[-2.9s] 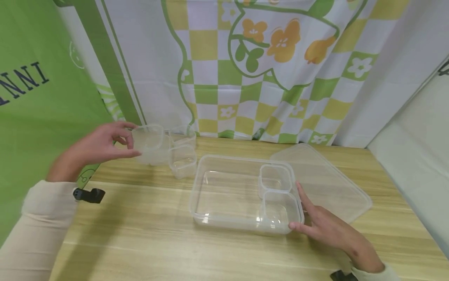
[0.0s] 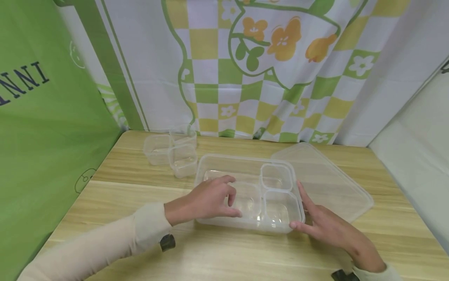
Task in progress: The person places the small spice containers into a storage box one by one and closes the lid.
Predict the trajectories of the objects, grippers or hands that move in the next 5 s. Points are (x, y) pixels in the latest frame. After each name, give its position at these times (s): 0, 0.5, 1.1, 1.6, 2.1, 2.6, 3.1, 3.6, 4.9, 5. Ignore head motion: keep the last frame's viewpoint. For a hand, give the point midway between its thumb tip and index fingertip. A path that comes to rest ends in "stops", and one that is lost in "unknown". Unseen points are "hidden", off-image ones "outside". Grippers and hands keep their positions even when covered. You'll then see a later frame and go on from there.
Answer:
left hand: (236, 211) (239, 212) (240, 211) (246, 200) (236, 189) (207, 169) (169, 146) (153, 140) (155, 153) (154, 154)
right hand: (297, 200) (297, 201) (297, 200) (297, 201) (297, 201) (297, 201) (297, 200) (299, 179) (294, 165) (293, 165)

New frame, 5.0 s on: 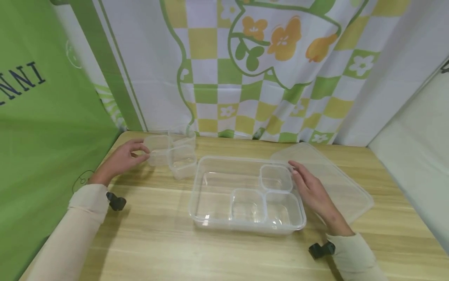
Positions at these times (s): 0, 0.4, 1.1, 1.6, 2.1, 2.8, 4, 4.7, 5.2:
small clear plastic container: (157, 150) (157, 150) (156, 149) (153, 148) (154, 141) (165, 135) (215, 157) (232, 171) (236, 174)
left hand: (153, 154) (152, 156) (150, 155) (148, 152) (149, 145) (162, 140) (209, 165) (228, 176) (232, 180)

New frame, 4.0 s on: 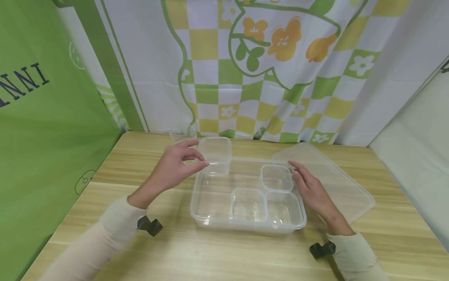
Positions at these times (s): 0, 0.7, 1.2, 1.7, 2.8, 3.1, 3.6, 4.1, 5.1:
small clear plastic container: (215, 156) (233, 170) (237, 173) (242, 177) (246, 177) stops
left hand: (209, 164) (228, 175) (233, 179) (238, 183) (241, 182) (240, 181) (231, 172) (206, 162) (182, 160)

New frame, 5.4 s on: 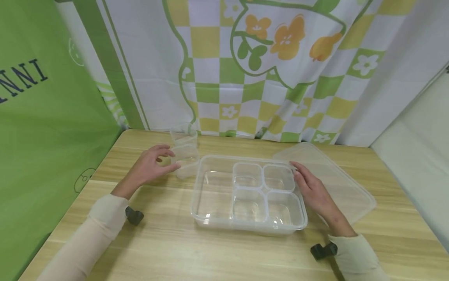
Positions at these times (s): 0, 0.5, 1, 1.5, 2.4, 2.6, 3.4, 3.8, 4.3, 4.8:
small clear plastic container: (185, 162) (186, 161) (185, 161) (182, 159) (179, 152) (179, 151) (190, 156) (203, 168) (210, 179) (213, 188)
left hand: (181, 161) (181, 164) (179, 165) (176, 162) (171, 156) (171, 155) (181, 162) (190, 174) (197, 184) (201, 193)

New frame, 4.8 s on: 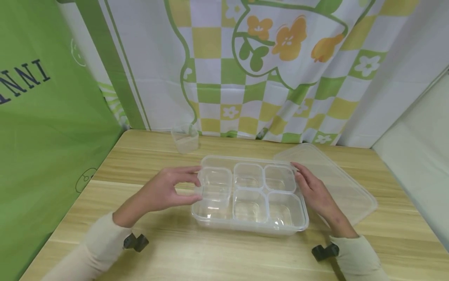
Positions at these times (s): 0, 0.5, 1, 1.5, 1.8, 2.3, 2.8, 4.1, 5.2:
small clear plastic container: (215, 188) (217, 197) (217, 201) stops
left hand: (202, 193) (205, 201) (205, 204) (205, 206) (205, 207) (205, 207) (207, 204) (187, 147) (182, 141)

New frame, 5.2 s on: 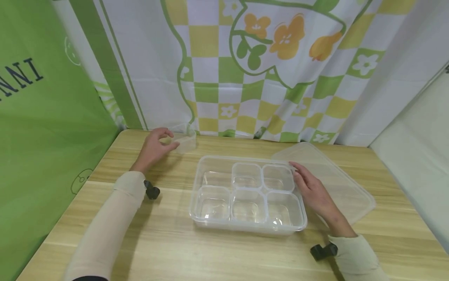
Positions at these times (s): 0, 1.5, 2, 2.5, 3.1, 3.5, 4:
small clear plastic container: (182, 139) (182, 140) (183, 139) (186, 138) (194, 140) (201, 144) (209, 153)
left hand: (179, 140) (177, 143) (177, 144) (179, 145) (184, 149) (189, 153) (196, 162)

